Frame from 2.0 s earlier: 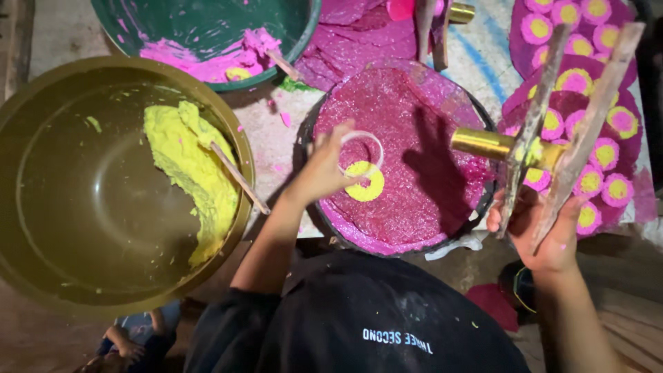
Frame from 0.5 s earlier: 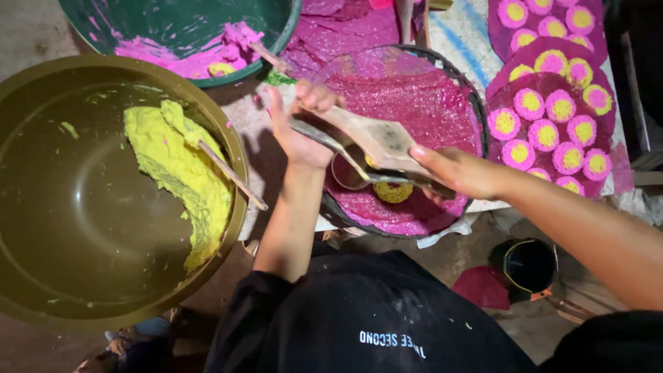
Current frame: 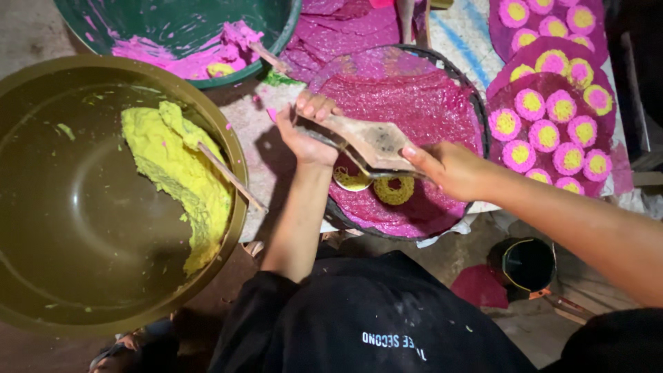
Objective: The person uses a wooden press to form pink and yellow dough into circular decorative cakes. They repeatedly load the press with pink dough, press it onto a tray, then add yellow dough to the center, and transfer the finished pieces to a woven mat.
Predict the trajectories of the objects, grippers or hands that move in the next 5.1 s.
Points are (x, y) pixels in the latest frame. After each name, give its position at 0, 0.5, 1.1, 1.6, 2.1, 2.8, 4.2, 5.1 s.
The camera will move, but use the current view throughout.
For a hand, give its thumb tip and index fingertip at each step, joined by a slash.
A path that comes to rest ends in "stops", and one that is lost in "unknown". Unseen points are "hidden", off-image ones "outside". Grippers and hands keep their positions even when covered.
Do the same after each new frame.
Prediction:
wooden dough press with brass nozzle: (371, 150) (363, 155) (506, 137) (487, 163) (355, 274) (323, 336) (45, 205) outside
white plastic ring mold: (352, 173) (352, 173) (355, 169) (348, 138) (337, 137) stops
wooden spatula stick with yellow dough: (228, 174) (228, 174) (228, 174) (228, 174) (228, 174) (228, 174) (176, 138) (93, 208)
left hand: (282, 103)/(299, 107) (274, 98)/(290, 106) (357, 196)/(346, 132) (377, 171)/(361, 105) (373, 259)/(372, 251) (316, 318)/(316, 296) (54, 209)/(1, 173) (24, 189)/(2, 162)
right hand: (406, 151)/(416, 168) (395, 156)/(407, 182) (544, 176)/(490, 184) (498, 216)/(477, 214) (428, 300)/(391, 236) (380, 345)/(365, 288) (154, 170)/(141, 160) (147, 222)/(101, 200)

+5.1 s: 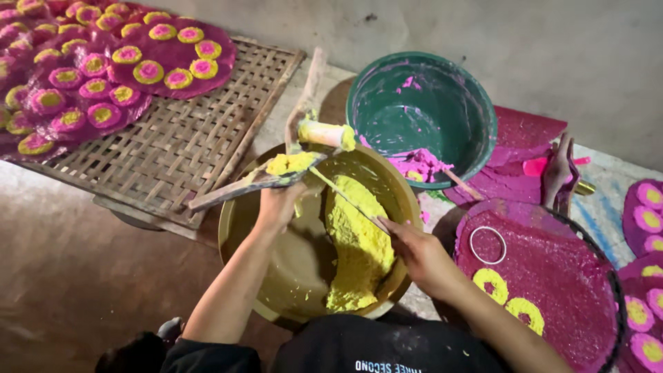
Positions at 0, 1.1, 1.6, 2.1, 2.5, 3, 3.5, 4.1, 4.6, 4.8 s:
wooden dough press with brass nozzle: (292, 155) (295, 168) (330, 194) (320, 214) (283, 188) (261, 163) (303, 167) (399, 224) (469, 312) (504, 333)
wooden spatula stick with yellow dough: (368, 216) (370, 214) (418, 206) (436, 221) (426, 222) (368, 217) (364, 199) (356, 220) (350, 236) (350, 236)
left hand: (306, 185)/(305, 166) (309, 184)/(300, 156) (319, 203)/(312, 165) (324, 221)/(324, 194) (293, 205)/(287, 183) (279, 171)/(263, 150) (306, 185)/(293, 153) (370, 264)/(384, 242) (456, 314)/(453, 298) (501, 340)/(492, 324)
right hand: (392, 240)/(378, 213) (375, 229)/(368, 209) (392, 219)/(387, 211) (409, 237)/(397, 224) (417, 239)/(401, 226) (376, 228)/(371, 228) (367, 214)/(362, 200) (467, 220)/(457, 171) (538, 343)/(554, 343) (552, 357)/(577, 349)

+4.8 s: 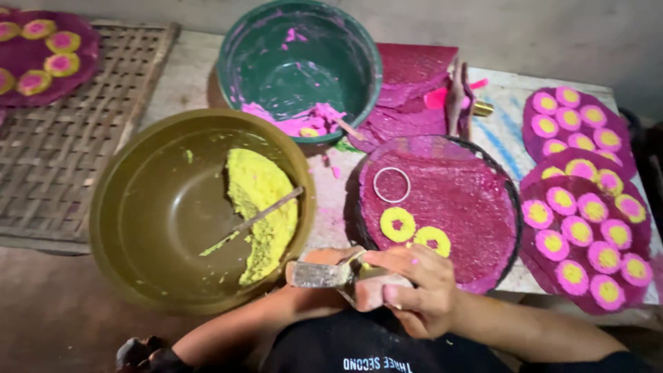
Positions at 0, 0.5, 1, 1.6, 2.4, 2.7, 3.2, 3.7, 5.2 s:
wooden dough press with brass nozzle: (357, 280) (464, 233) (554, 236) (537, 232) (460, 213) (431, 200) (434, 193) (433, 206) (574, 240)
white plastic ring mold: (392, 184) (392, 184) (392, 184) (408, 216) (413, 207) (413, 207) (413, 207) (413, 207) (420, 171)
round tray lined with magenta sheet: (437, 216) (437, 216) (444, 209) (442, 185) (442, 185) (442, 185) (442, 185) (442, 185) (430, 194)
left hand: (368, 286)/(366, 272) (430, 237)/(437, 211) (380, 214)/(365, 195) (404, 237)/(400, 191) (393, 157)/(410, 144) (365, 145)/(377, 141) (376, 140)/(388, 139) (381, 146)/(395, 144) (404, 202)/(408, 178)
right hand: (390, 291)/(386, 281) (507, 295)/(462, 264) (544, 296)/(515, 264) (522, 286)/(501, 255) (505, 219)/(475, 249) (471, 207)/(458, 243) (466, 205)/(470, 240) (470, 215)/(465, 248) (611, 285)/(530, 264)

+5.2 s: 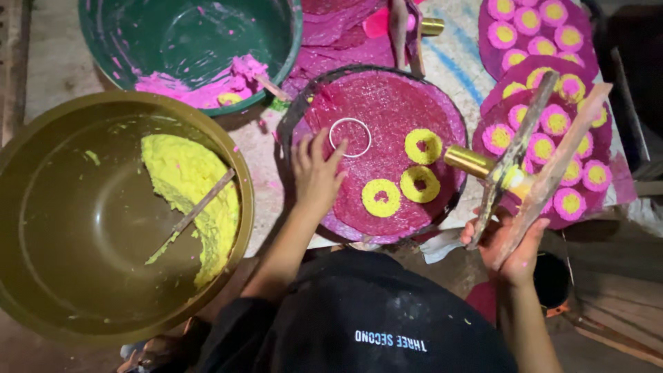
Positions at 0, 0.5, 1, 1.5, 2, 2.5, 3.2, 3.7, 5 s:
wooden dough press with brass nozzle: (518, 181) (500, 181) (379, 168) (362, 161) (349, 151) (398, 132) (540, 190) (549, 205) outside
white plastic ring mold: (350, 138) (351, 169) (348, 172) (346, 176) (346, 176) (346, 176) (381, 149) (403, 152) (364, 168)
left hand: (343, 173)/(341, 145) (349, 193)/(349, 183) (285, 99)/(319, 103) (284, 114)/(296, 120) (273, 101)/(285, 110) (322, 108)/(347, 100) (374, 173)/(379, 114) (417, 179)/(424, 109) outside/(28, 337)
right hand: (554, 224)/(479, 212) (536, 225)/(467, 211) (421, 164)/(412, 201) (394, 156)/(403, 190) (380, 156)/(389, 175) (440, 142)/(448, 165) (570, 232)/(509, 220) (543, 257)/(515, 243) (43, 198)/(13, 193)

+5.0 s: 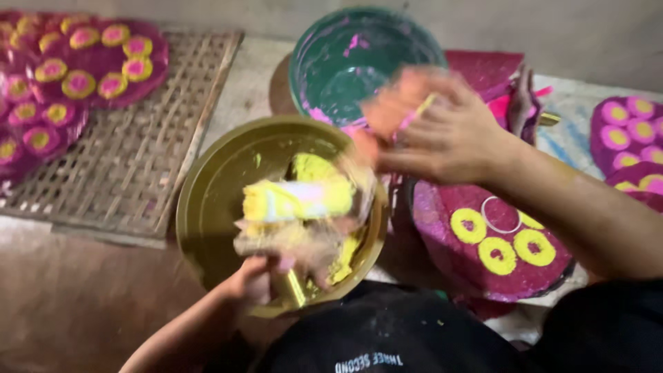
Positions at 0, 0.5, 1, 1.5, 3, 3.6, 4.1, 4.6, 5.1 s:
wooden dough press with brass nozzle: (306, 223) (200, 222) (201, 223) (198, 226) (294, 184) (276, 174) (305, 224) (306, 226) (263, 184)
wooden spatula stick with yellow dough: hidden (319, 231) (362, 145) (347, 188) (347, 192) (358, 228) (405, 226) (398, 231) (340, 242)
left hand: (286, 267)/(315, 250) (228, 235)/(223, 227) (229, 235)/(211, 221) (227, 233)/(212, 221) (295, 187)/(280, 159) (288, 191)/(262, 155) (313, 241)/(307, 203) (312, 236)/(309, 201) (287, 212)/(257, 165)
right hand: (386, 157)/(384, 147) (329, 227)/(320, 221) (339, 153)/(344, 156) (320, 204)/(324, 205) (366, 227)/(353, 194) (363, 238)/(355, 219) (357, 249)/(352, 234) (354, 249)/(349, 235) (350, 250)/(340, 230)

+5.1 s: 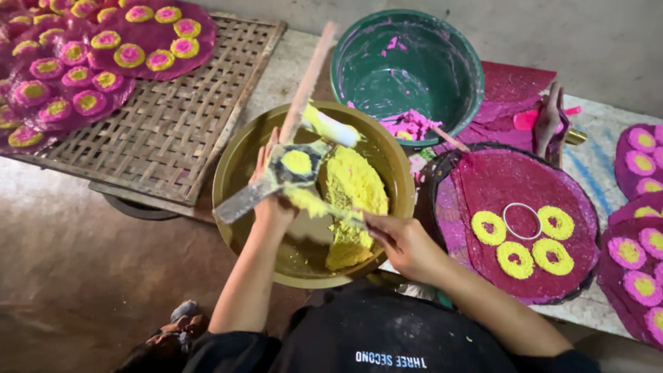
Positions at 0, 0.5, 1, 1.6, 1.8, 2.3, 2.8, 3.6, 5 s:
wooden dough press with brass nozzle: (295, 155) (265, 127) (430, 221) (480, 245) (560, 211) (656, 234) (573, 207) (566, 202) outside
wooden spatula stick with yellow dough: (363, 221) (385, 221) (350, 209) stops
left hand: (315, 186)/(292, 136) (291, 150)/(276, 130) (397, 257)/(413, 225) (481, 266)/(486, 240) (537, 246)/(559, 197) (599, 155)/(627, 138) (511, 137)/(525, 136) (519, 130)/(528, 133) (439, 191)/(440, 169)
right hand: (375, 226)/(366, 207) (383, 227)/(372, 208) (507, 214)/(502, 120) (541, 287)/(557, 226) (660, 286)/(562, 240) outside/(639, 279) (620, 228)/(584, 257) (605, 225)/(592, 258) outside/(646, 323)

